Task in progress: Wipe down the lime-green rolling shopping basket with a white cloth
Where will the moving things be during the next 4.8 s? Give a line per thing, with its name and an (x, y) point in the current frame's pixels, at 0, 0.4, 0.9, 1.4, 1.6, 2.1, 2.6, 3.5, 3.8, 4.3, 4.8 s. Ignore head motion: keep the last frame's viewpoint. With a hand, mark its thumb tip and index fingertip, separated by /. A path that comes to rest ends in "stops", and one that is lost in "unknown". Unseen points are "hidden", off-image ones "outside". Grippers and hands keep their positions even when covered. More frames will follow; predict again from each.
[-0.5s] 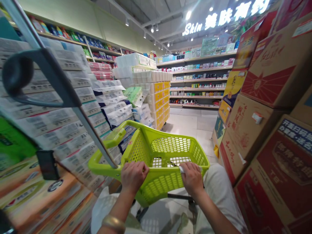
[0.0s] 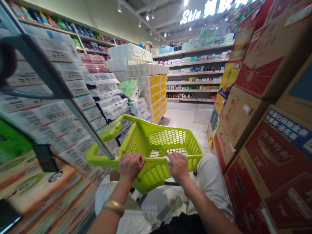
lime-green rolling shopping basket: (154, 152) (154, 153) (157, 155) (159, 157) stops
white cloth: (168, 159) (164, 159) (188, 159) (178, 164) (189, 162) (182, 164) (173, 166) (192, 164) (172, 164) (190, 163) (183, 164)
left hand: (140, 155)/(139, 161) (143, 156)/(142, 162) (143, 157)/(142, 163) (144, 159)/(143, 165) stops
right hand: (171, 161)/(167, 157) (166, 162)/(163, 157) (190, 161)/(186, 157) (180, 165)/(176, 161) (191, 165)/(187, 161) (185, 167)/(181, 163) (175, 169)/(171, 165) (193, 165)/(189, 161) (175, 167)/(171, 163) (192, 165)/(189, 162) (185, 166)/(181, 162)

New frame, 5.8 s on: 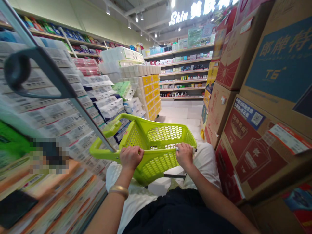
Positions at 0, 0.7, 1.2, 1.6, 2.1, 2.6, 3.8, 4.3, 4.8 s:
lime-green rolling shopping basket: (153, 147) (152, 146) (153, 140) (152, 137) (154, 137) (156, 136) (156, 137) (159, 133) (159, 134)
white cloth: (177, 148) (183, 148) (176, 150) (168, 155) (162, 167) (169, 159) (178, 152) (157, 161) (177, 152)
left hand: (139, 149)/(138, 154) (139, 148)/(138, 153) (140, 143)/(138, 136) (164, 167)/(166, 150) (160, 169)/(156, 155) (160, 170)/(158, 156) (157, 173)/(159, 159) (156, 167)/(157, 156) (152, 163)/(154, 156)
right hand: (178, 150)/(175, 148) (184, 149)/(180, 147) (179, 153)/(174, 147) (171, 160)/(164, 149) (167, 170)/(158, 165) (173, 164)/(166, 156) (180, 153)/(176, 153) (159, 164)/(154, 160) (179, 154)/(174, 150)

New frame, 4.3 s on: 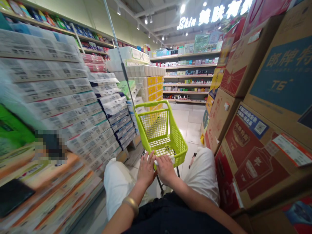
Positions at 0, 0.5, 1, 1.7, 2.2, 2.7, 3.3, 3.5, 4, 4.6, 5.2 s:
lime-green rolling shopping basket: (160, 134) (160, 135) (152, 137) (151, 136) (149, 138) (149, 138) (153, 138) stops
white cloth: (156, 162) (177, 154) (160, 163) (169, 156) (164, 157) (153, 165) (150, 165) (165, 159) (161, 160) (151, 166) (155, 165)
left hand: (155, 168)/(156, 157) (151, 163)/(154, 157) (139, 170)/(139, 163) (144, 172)/(148, 162) (141, 174)/(146, 165) (141, 176)/(145, 166) (143, 174)/(146, 162) stops
right hand: (158, 165)/(153, 160) (178, 157)/(174, 152) (163, 165)/(157, 160) (171, 158)/(166, 153) (165, 160)/(161, 157) (156, 167)/(151, 164) (151, 167)/(149, 165) (166, 160)/(163, 159) (159, 163)/(157, 162) (154, 168)/(149, 165) (157, 167)/(152, 164)

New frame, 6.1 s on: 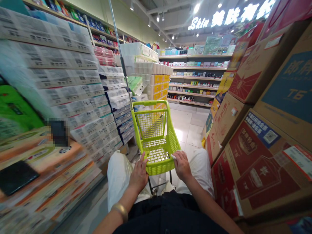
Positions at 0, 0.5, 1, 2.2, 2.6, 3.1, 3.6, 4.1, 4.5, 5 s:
lime-green rolling shopping basket: (155, 136) (154, 135) (152, 139) (153, 144) stops
white cloth: (174, 157) (164, 158) (151, 170) (163, 165) (162, 167) (163, 163) (164, 158) (165, 150) (161, 161) (160, 168)
left hand: (143, 172)/(148, 161) (135, 167)/(139, 156) (125, 164)/(128, 151) (156, 179)/(156, 177) stops
right hand: (175, 159)/(171, 156) (166, 161)/(162, 158) (155, 174)/(148, 169) (164, 166)/(159, 166) (163, 172)/(157, 171) (164, 167)/(158, 167) (165, 161)/(160, 161) (166, 152)/(162, 153) (162, 162)/(159, 163) (160, 169)/(156, 170)

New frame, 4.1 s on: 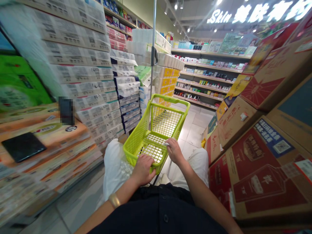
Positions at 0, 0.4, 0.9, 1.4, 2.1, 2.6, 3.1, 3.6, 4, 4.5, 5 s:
white cloth: (167, 144) (162, 153) (160, 159) (159, 164) (161, 157) (159, 162) (158, 164) (158, 165) (164, 151) (166, 144) (165, 148)
right hand: (167, 145)/(163, 146) (163, 154)/(159, 155) (160, 161)/(156, 161) (160, 166)/(155, 167) (162, 157)/(158, 159) (159, 164)/(155, 164) (159, 167)/(154, 165) (159, 166)/(154, 164) (165, 154)/(160, 153) (167, 145)/(164, 146) (165, 149)/(162, 150)

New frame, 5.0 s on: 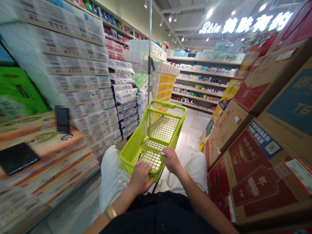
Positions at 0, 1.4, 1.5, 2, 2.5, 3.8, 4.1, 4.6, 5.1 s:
lime-green rolling shopping basket: (152, 140) (152, 140) (152, 141) (152, 140) (152, 141) (167, 142) stops
white cloth: (162, 153) (158, 166) (155, 173) (155, 172) (158, 165) (152, 157) (154, 157) (156, 159) (162, 156)
left hand: (151, 177)/(151, 175) (152, 177)/(151, 175) (153, 176)/(151, 175) (153, 175)/(152, 175) (152, 176)/(152, 175) (150, 159)/(153, 155) (154, 160)/(155, 151) (154, 164)/(153, 164) (152, 165)/(151, 163)
right hand: (163, 155)/(160, 156) (157, 168)/(155, 167) (154, 176)/(152, 174) (155, 171)/(153, 173) (157, 163)/(156, 168) (151, 161)/(148, 160) (154, 159)/(151, 159) (157, 158)/(154, 159) (163, 155)/(160, 156)

